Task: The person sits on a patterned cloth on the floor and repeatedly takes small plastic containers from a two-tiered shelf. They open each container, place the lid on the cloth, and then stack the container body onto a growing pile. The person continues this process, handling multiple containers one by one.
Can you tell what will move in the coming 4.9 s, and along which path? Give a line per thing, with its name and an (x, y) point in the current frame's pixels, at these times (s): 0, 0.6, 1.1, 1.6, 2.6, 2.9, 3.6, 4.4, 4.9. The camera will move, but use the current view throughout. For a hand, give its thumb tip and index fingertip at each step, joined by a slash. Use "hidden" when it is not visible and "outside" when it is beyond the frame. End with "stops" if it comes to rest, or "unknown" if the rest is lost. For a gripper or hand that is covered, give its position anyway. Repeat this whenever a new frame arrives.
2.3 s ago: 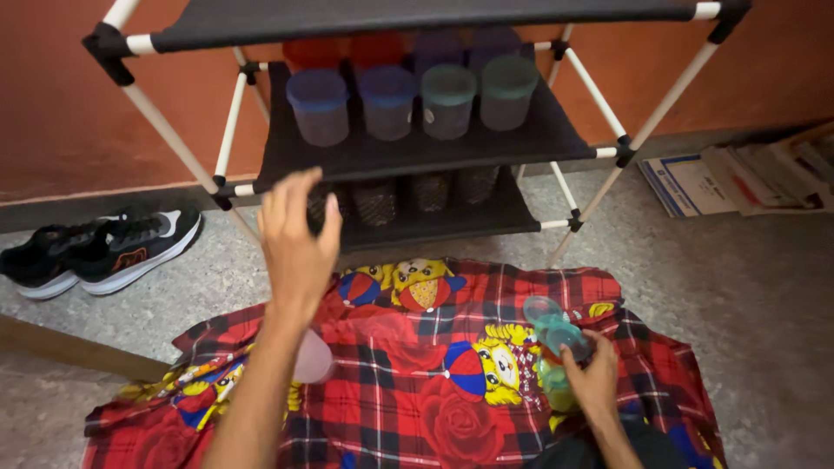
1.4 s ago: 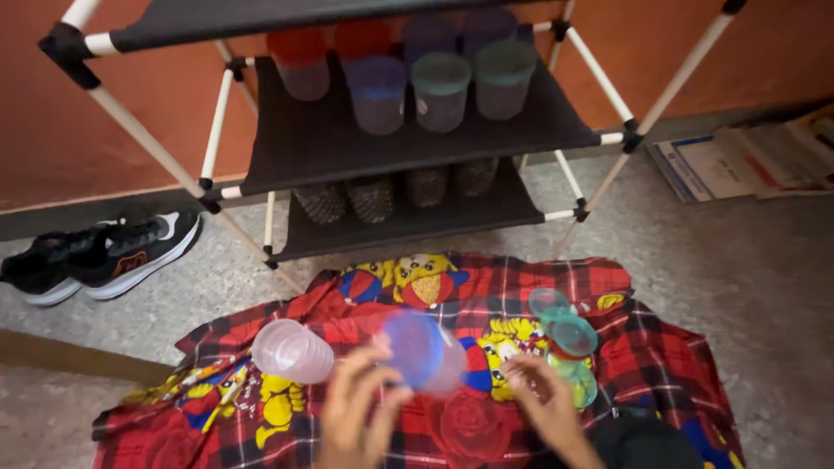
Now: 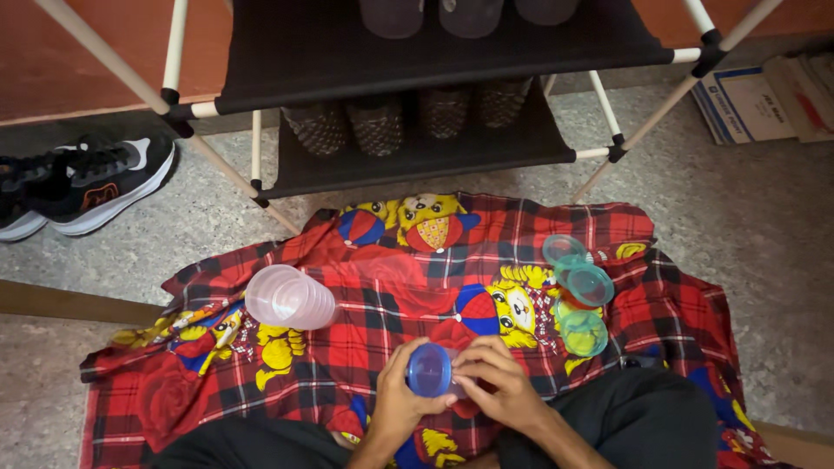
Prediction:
clear plastic container body: (431, 375) (457, 371) (453, 366) (453, 368) (451, 375) (452, 376) (452, 375) (424, 364) (423, 374)
left hand: (455, 401)/(426, 340) (446, 384)/(425, 337) (441, 377)/(420, 334) (443, 378)/(421, 335) (445, 382)/(421, 338) (445, 382)/(421, 338) (447, 385)/(421, 338) (441, 389)/(412, 330) (435, 404)/(428, 350)
right hand: (459, 382)/(457, 371) (485, 342)/(485, 358) (497, 331)/(478, 336) (473, 357)/(469, 351) (460, 371)/(453, 365) (459, 374)/(452, 364) (455, 375)/(453, 348) (477, 344)/(468, 339) (454, 375)/(454, 340)

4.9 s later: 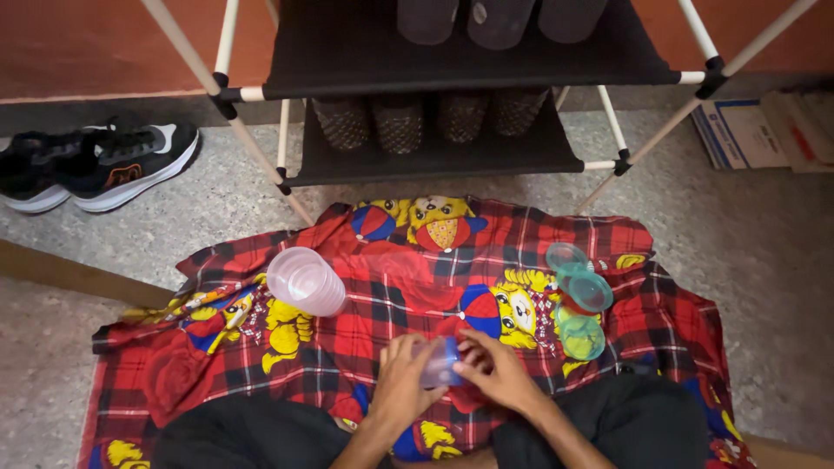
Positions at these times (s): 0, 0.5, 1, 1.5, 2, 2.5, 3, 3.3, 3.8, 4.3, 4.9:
clear plastic container body: (431, 363) (436, 371) (437, 363) (442, 363) (445, 359) (322, 287) (299, 272) stops
blue plastic lid: (451, 361) (451, 371) (449, 360) (454, 360) (475, 350) (519, 319) (552, 305) (633, 294) (586, 290) stops
left hand: (441, 393)/(438, 340) (440, 399)/(440, 344) (448, 387)/(443, 342) (451, 391)/(446, 339) (457, 389)/(446, 340) (357, 298)/(290, 262) (325, 289)/(273, 242) (310, 282)/(269, 240) (382, 343)/(306, 289) (555, 435)/(523, 359) (618, 320)/(596, 306)
right hand: (460, 367)/(462, 334) (455, 378)/(459, 348) (448, 380)/(452, 336) (453, 370)/(460, 328) (479, 378)/(472, 324) (511, 343)/(535, 297) (540, 328)/(571, 286) (615, 307)/(653, 284) (593, 304)/(630, 287) (600, 300)/(616, 294) (601, 298)/(611, 294)

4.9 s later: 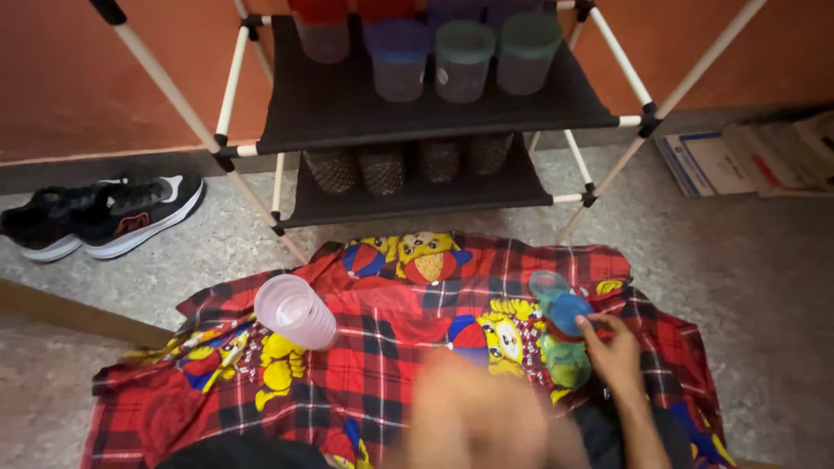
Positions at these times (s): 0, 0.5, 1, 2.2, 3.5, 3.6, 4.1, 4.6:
clear plastic container body: (399, 78) (409, 75) (364, 65) (428, 403) (427, 396) stops
blue plastic lid: (399, 39) (405, 30) (332, 48) (441, 400) (440, 393) stops
left hand: (546, 333)/(532, 322) (405, 68)/(400, 44) (391, 87)/(304, 24) (440, 432)/(439, 360) (420, 418)/(426, 367) (418, 417)/(426, 367) (422, 413)/(422, 363) (419, 407)/(422, 362)
right hand: (582, 321)/(592, 318) (585, 318)/(592, 319) (581, 318)/(589, 317) (451, 412)/(458, 374) (442, 414)/(448, 360) (444, 411)/(448, 365) (439, 423)/(434, 370) (446, 405)/(450, 367)

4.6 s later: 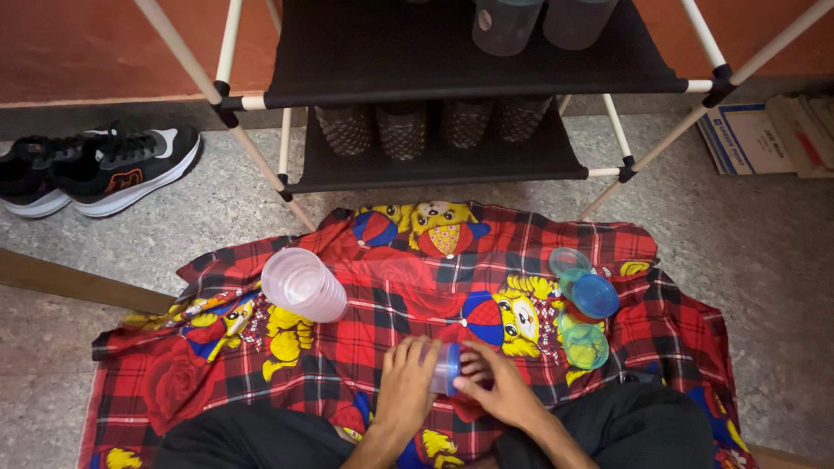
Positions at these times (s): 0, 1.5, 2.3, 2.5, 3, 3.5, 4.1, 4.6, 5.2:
clear plastic container body: (438, 369) (375, 322) (284, 259) (295, 248) (304, 272) (303, 275) (302, 274) (291, 273) (291, 273)
blue plastic lid: (452, 369) (492, 330) (489, 331) (488, 330) (541, 304) (597, 295) (588, 297) (608, 290) (601, 293)
clear plastic container body with sticker: (503, 29) (503, 29) (503, 29) (503, 29) (503, 29) (503, 29) (503, 29) (526, 19) (488, 291)
green plastic lid: outside outside outside outside outside outside outside outside (500, 268)
left hand: (431, 385)/(436, 340) (411, 332)/(357, 296) (322, 260)/(244, 202) (334, 230)/(291, 192) (340, 252)/(301, 224) (336, 256)/(297, 227) (345, 246)/(296, 209) (518, 33)/outside (457, 322)/(475, 292)
right hand: (458, 384)/(463, 345) (485, 356)/(505, 307) (481, 358)/(502, 309) (481, 357)/(501, 308) (533, 327)/(566, 289) (592, 307)/(630, 296) (600, 302)/(634, 296) (613, 292)/(634, 283) (568, 322)/(575, 306)

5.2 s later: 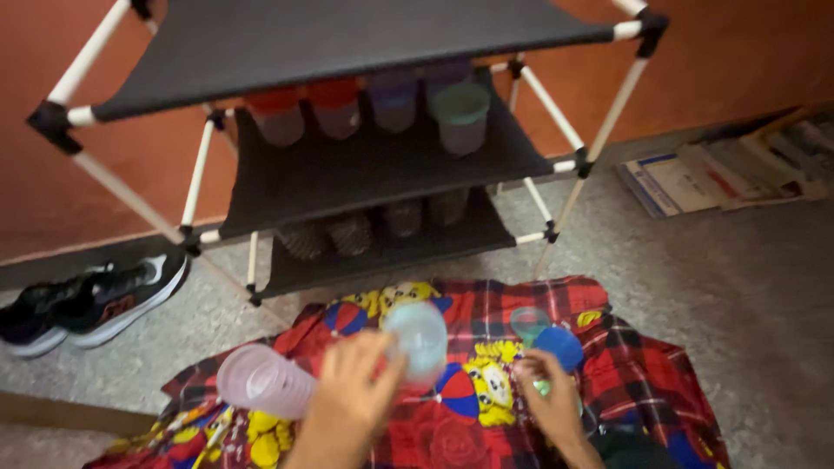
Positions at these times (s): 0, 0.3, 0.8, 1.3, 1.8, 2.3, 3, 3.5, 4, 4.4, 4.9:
clear plastic container body with sticker: (417, 357) (404, 458) (414, 452) (408, 446) (410, 433) (405, 432) (403, 426) (403, 426) (394, 419) (267, 368) (235, 364)
green plastic lid: (414, 335) (417, 444) (432, 444) (427, 441) (427, 432) (420, 428) (421, 424) (421, 423) (424, 416) (444, 385) (443, 387)
left hand: (386, 391)/(396, 361) outside/(413, 457) outside/(409, 424) outside/(404, 421) (395, 454)/(402, 410) (397, 460)/(398, 409) (393, 456)/(396, 407) (394, 455)/(395, 405) (394, 447)/(375, 400) (298, 391)/(219, 368) (272, 389)/(193, 359)
right hand: (517, 372)/(523, 355) outside/(426, 410) (432, 464)/(424, 415) (429, 465)/(420, 414) (431, 439)/(429, 403) (426, 458)/(417, 400) (426, 454)/(430, 387) (426, 451)/(432, 381) (428, 448)/(426, 383) (441, 414)/(449, 359) (438, 414)/(448, 359)

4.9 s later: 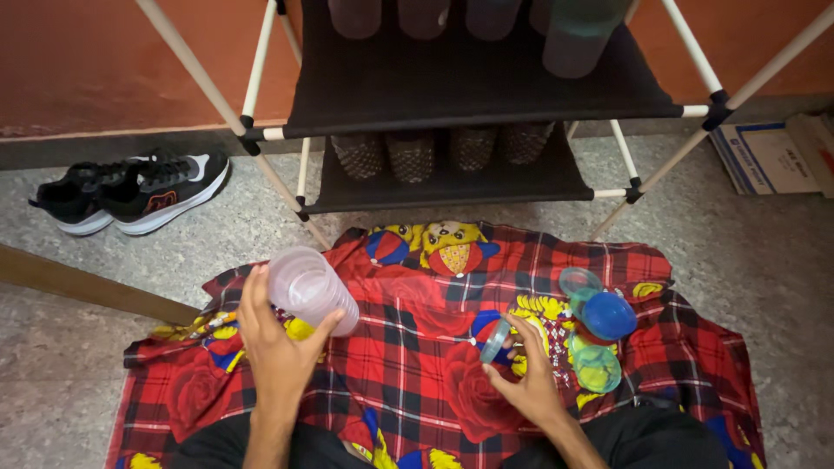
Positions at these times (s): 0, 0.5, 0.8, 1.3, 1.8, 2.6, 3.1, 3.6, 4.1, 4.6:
green plastic lid: (495, 340) (593, 305) (633, 312) (609, 308) (609, 310) (616, 311) (607, 307) stops
clear container with red lid: (356, 17) (356, 17) (356, 17) (356, 17) (356, 17) (362, 3) (466, 262) (466, 391) (455, 395) (457, 389)
left hand: (333, 311)/(262, 268) (295, 301)/(255, 270) (297, 303)/(254, 271) (297, 306)/(255, 273) (309, 292)/(235, 261) outside (442, 311)/(436, 241) (452, 414)/(460, 369) (447, 419)/(451, 367) (447, 408)/(456, 367)
right hand: (486, 365)/(506, 314) (584, 332)/(619, 298) (624, 326)/(656, 300) (610, 330)/(630, 307) (622, 315)/(650, 306) (641, 304)/(665, 297) (634, 321)/(653, 310) (468, 394)/(470, 364) (467, 421)/(472, 363) (471, 402)/(477, 366)

